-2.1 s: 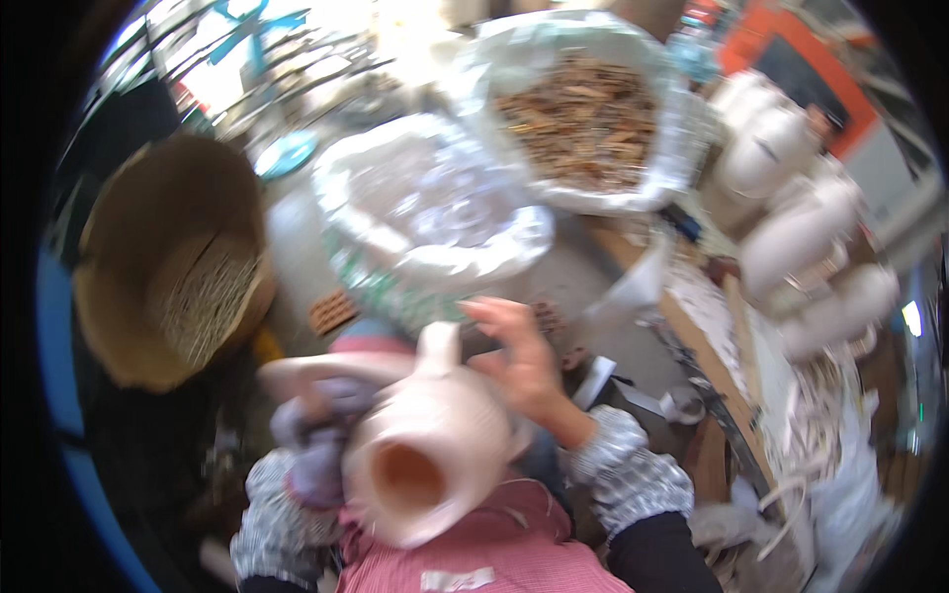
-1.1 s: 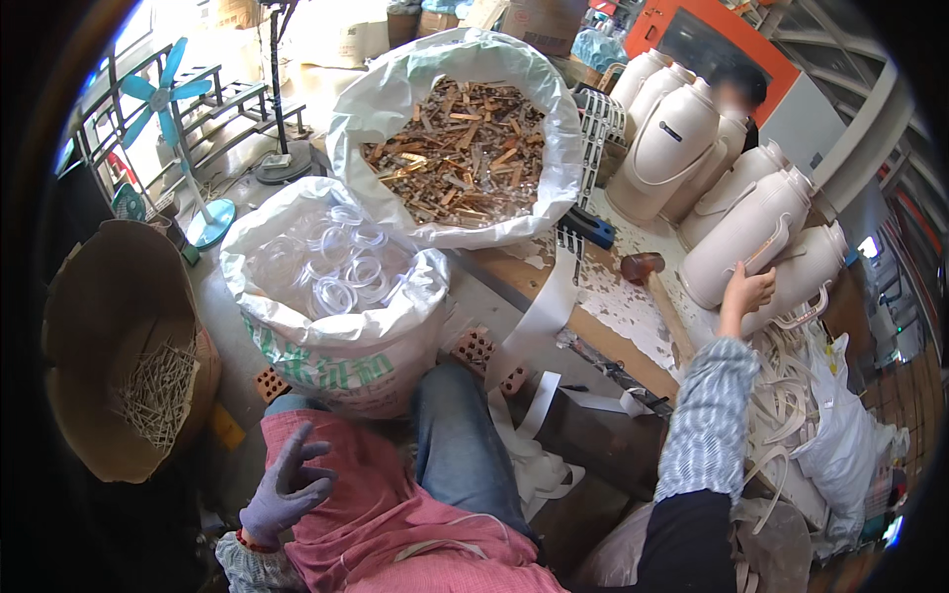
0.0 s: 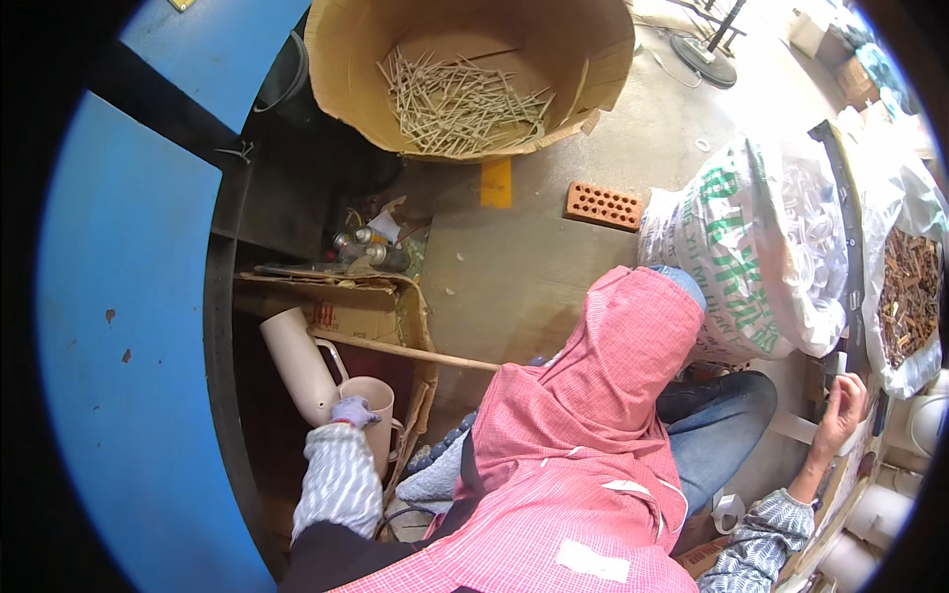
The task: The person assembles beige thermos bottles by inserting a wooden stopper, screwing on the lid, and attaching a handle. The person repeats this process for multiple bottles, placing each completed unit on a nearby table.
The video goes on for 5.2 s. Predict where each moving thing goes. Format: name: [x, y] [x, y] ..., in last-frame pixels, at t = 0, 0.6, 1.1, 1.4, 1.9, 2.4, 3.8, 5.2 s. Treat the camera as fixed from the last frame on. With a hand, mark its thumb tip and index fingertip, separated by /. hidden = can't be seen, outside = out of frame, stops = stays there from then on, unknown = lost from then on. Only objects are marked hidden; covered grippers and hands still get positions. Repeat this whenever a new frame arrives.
beige thermos bottle: hidden [748, 383] [763, 389] [775, 378] [780, 373] [743, 380] hidden [815, 443]
small black logo sticker: hidden hidden [774, 391] [774, 368] [786, 360] [703, 400] hidden hidden
clear plastic ring: hidden hidden hidden hidden hidden hidden [778, 265] [831, 446]
left hand: [382, 416]/[369, 407] [697, 474]/[725, 475] [787, 320]/[814, 289] [793, 310]/[812, 287] [778, 356]/[811, 281] [824, 269]/[796, 273] unknown
right hand: [837, 386]/[841, 378] [720, 422]/[793, 360] [790, 397]/[791, 396] [795, 368]/[794, 372] [798, 360]/[797, 362] [774, 357]/[772, 351] [775, 264]/[775, 262] [821, 500]/[826, 479]

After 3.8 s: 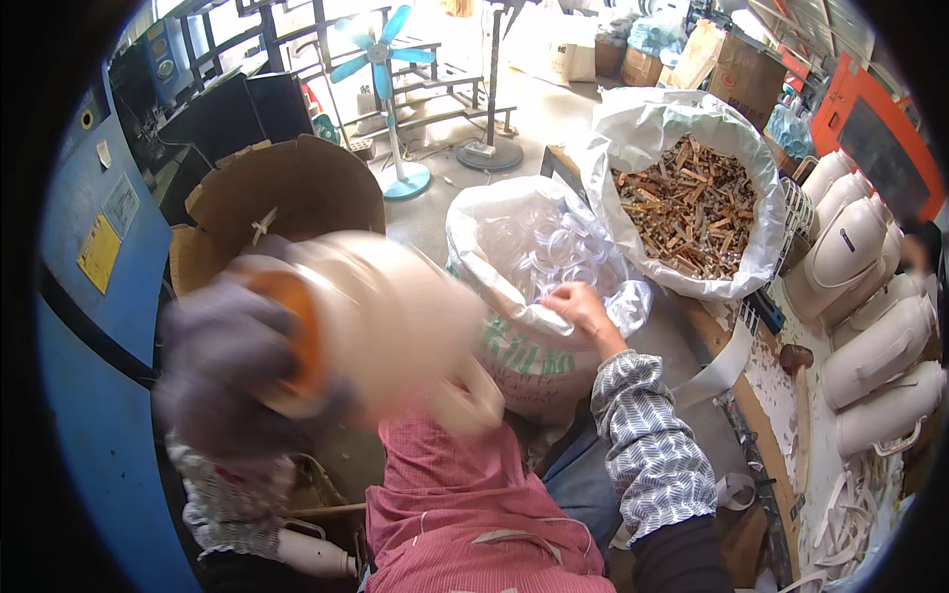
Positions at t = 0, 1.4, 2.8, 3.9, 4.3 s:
beige thermos bottle: [378, 329] [562, 413] [528, 478] [524, 501] [521, 504]
clear plastic ring: [550, 295] [595, 404] hidden hidden hidden
copper trim strip: hidden hidden [679, 230] [533, 429] [527, 432]
left hand: [325, 395]/[269, 345] [571, 465]/[590, 436] [414, 453]/[415, 403] [524, 441]/[533, 416] [514, 449]/[522, 432]
right hand: [542, 298]/[549, 295] [638, 450]/[617, 431] [670, 236]/[679, 236] [546, 435]/[545, 421] [545, 446]/[541, 430]

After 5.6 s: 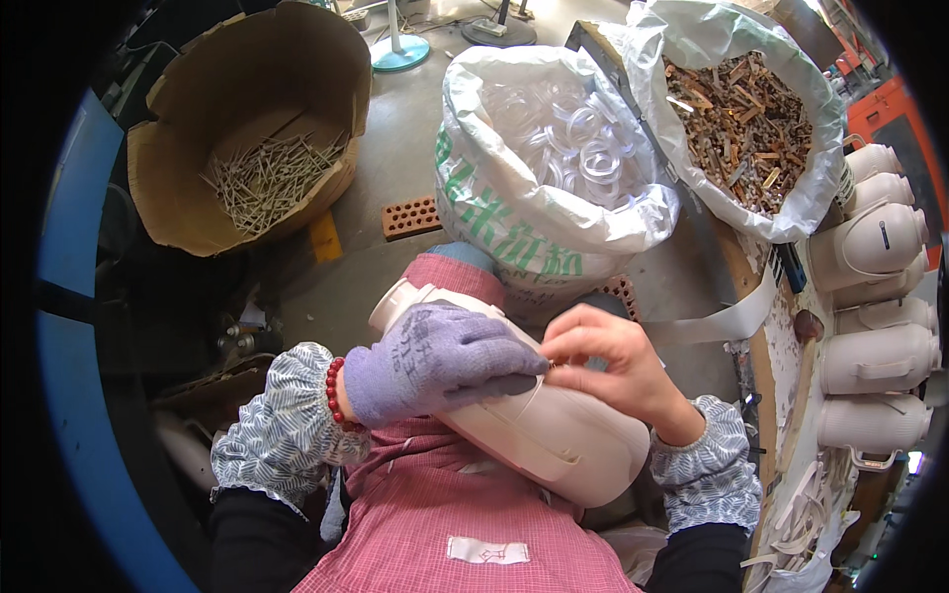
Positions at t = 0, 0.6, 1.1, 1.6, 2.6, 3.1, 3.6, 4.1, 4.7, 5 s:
beige thermos bottle: [519, 403] [490, 396] [633, 423] [715, 367] [556, 343] [622, 337] [542, 317] [529, 388] [690, 417] [666, 476]
beige arched carrying handle: hidden hidden hidden hidden hidden hidden hidden hidden [800, 547] [867, 361]
wooden-handled mallet: [804, 374] [804, 374] [804, 374] [818, 344] [779, 404] stops
round beige base cap: hidden hidden hidden hidden hidden outside [749, 405] hidden hidden hidden
small black logo sticker: hidden hidden hidden [656, 354] [565, 337] [521, 328] hidden hidden hidden hidden
copper trim strip: hidden hidden hidden [761, 328] [629, 269] [661, 252] [530, 225] hidden hidden hidden
copper trim strip: [553, 360] [486, 436] hidden hidden hidden hidden hidden hidden hidden hidden
left hand: [510, 392]/[546, 366] [454, 463]/[478, 411] [528, 385]/[559, 324] [695, 231]/[692, 230] [554, 181]/[567, 187] [540, 224]/[557, 211] [412, 296]/[413, 253] [408, 319]/[488, 286] [604, 408]/[622, 403] [587, 501]/[596, 518]
right hand: [545, 378]/[537, 358] [502, 463]/[497, 437] [654, 425]/[657, 389] [801, 322]/[807, 317] [637, 588]/[640, 591] outside [691, 460]/[735, 432] [568, 351]/[544, 354] [770, 548]/[778, 546] [749, 424]/[764, 398]

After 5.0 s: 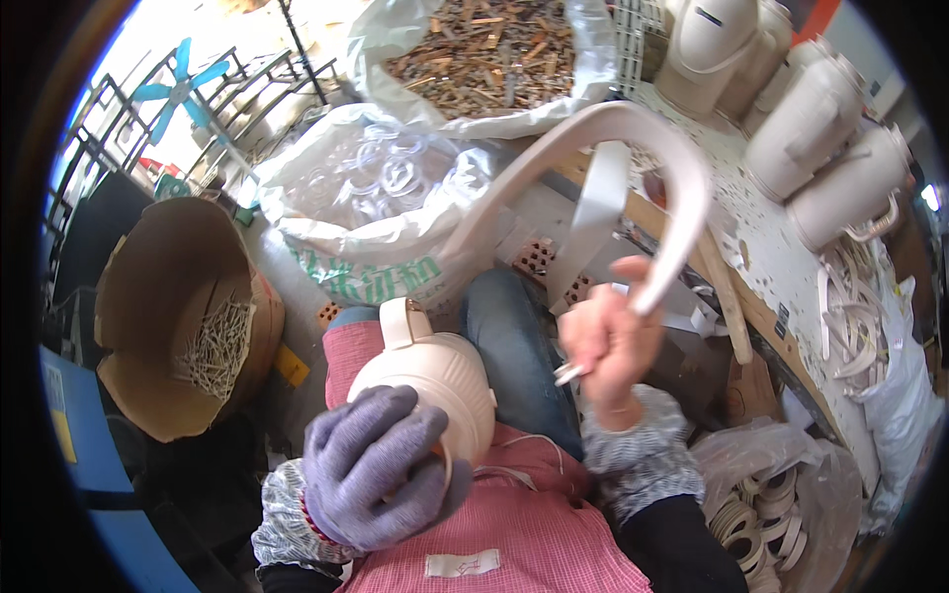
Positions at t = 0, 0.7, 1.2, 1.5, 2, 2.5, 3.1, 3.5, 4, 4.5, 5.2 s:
beige thermos bottle: [420, 403] [445, 438] [458, 449] [353, 437] [808, 194] [817, 131] [795, 126] stops
beige thermos bottle: hidden hidden hidden hidden hidden hidden hidden hidden [307, 552] [359, 568] [219, 455]
beige arched carrying handle: [623, 122] [311, 265] [329, 274] [210, 415] [760, 197] [824, 141] [794, 121] stops
long white sticker backing strip: [601, 208] [601, 208] [601, 208] [601, 208] [601, 208] [601, 208] [612, 199] [612, 231] stops
left hand: [445, 457]/[432, 468] [360, 367]/[381, 360] [370, 377]/[383, 366] [288, 423]/[278, 398] [383, 382]/[399, 359] [412, 355]/[410, 302] [599, 279]/[588, 292] [553, 369]/[541, 324] [318, 477]/[309, 470] [328, 564]/[304, 565] [300, 495]/[295, 494]
right hand: [620, 295]/[620, 258] [464, 340]/[446, 312] [491, 341]/[467, 342] [374, 345]/[364, 317] [885, 248]/[880, 230] [768, 162]/[796, 145] [636, 136]/[641, 110] [637, 146]/[643, 127] [659, 194]/[659, 181] [679, 188]/[679, 179] [370, 260]/[369, 184]

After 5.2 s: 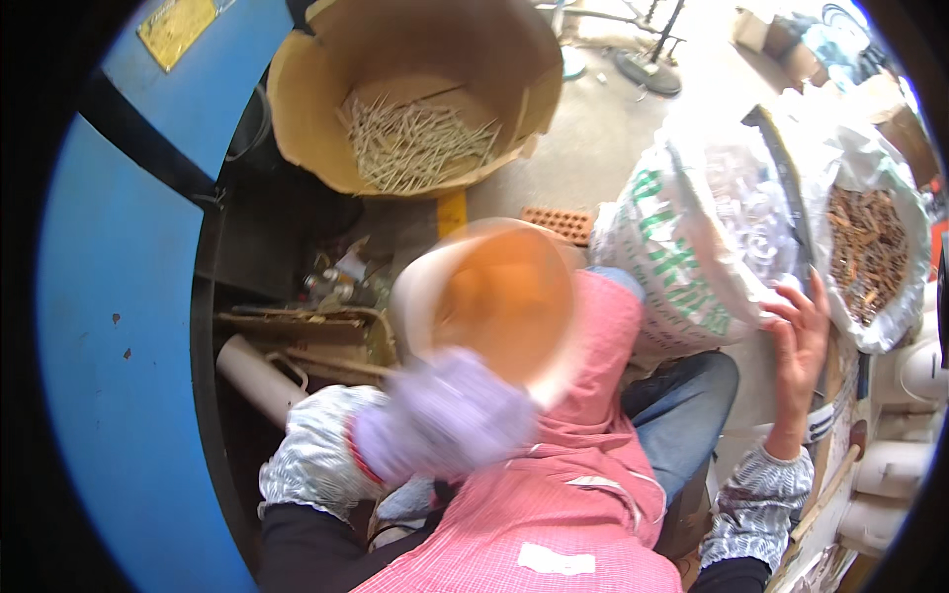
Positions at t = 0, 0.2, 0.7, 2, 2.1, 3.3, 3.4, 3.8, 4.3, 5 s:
beige thermos bottle: [489, 311] [658, 359] [734, 399] [707, 378] [710, 381] [666, 11] outside [777, 413] [769, 412] [746, 419]
small black logo sticker: hidden hidden [721, 394] [673, 363] [659, 366] hidden hidden hidden hidden hidden
clear plastic ring: hidden hidden hidden hidden hidden [779, 244] [799, 287] [857, 410] [775, 423] hidden
left hand: [496, 411]/[497, 407] [636, 539]/[659, 529] [700, 300]/[698, 245] [742, 243]/[709, 242] [744, 236]/[707, 244] [551, 41]/outside [568, 43]/outside [765, 457]/[814, 447] [759, 453]/[826, 375] [749, 478]/[815, 426]
right hand: [779, 327]/[807, 274] [713, 397]/[754, 294] [718, 414]/[730, 397] [707, 338]/[700, 342] [702, 339]/[692, 340] [767, 253]/[770, 254] [791, 287]/[789, 297] [863, 426]/[854, 401] [775, 441]/[778, 435] [750, 470]/[753, 464]

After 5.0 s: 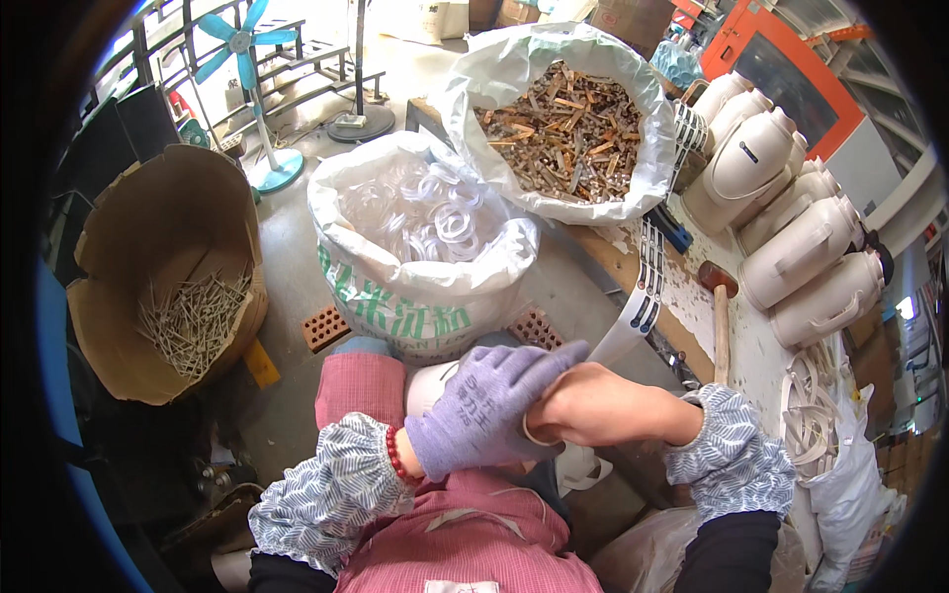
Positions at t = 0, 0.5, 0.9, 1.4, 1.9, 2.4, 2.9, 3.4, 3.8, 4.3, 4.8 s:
beige thermos bottle: [474, 403] [435, 428] [476, 445] [489, 473] [465, 476] [472, 477] [451, 456] [439, 456] [439, 456] [415, 455] [416, 456]
copper trim strip: hidden hidden [574, 162] [458, 334] [429, 402] [457, 407] hidden hidden hidden hidden hidden
copper trim strip: hidden hidden hidden hidden hidden hidden [552, 188] [459, 278] [426, 381] [418, 486] [428, 498]
left hand: [549, 441]/[573, 350] [275, 376]/[282, 339] [431, 406]/[420, 363] [446, 423]/[440, 393] [422, 425]/[432, 408] [439, 410]/[434, 414] [398, 474]/[412, 434] [400, 330]/[406, 292] [400, 380]/[412, 372] [413, 525]/[393, 488] [406, 521]/[412, 490]
right hand: [548, 431]/[547, 423] [571, 164]/[575, 155] [575, 165]/[578, 160] [469, 344]/[461, 325] [456, 411]/[444, 395] [514, 218]/[513, 212] [554, 193]/[556, 189] [469, 280]/[462, 278] [425, 395]/[396, 371] [434, 498]/[429, 485] [437, 514]/[437, 495]

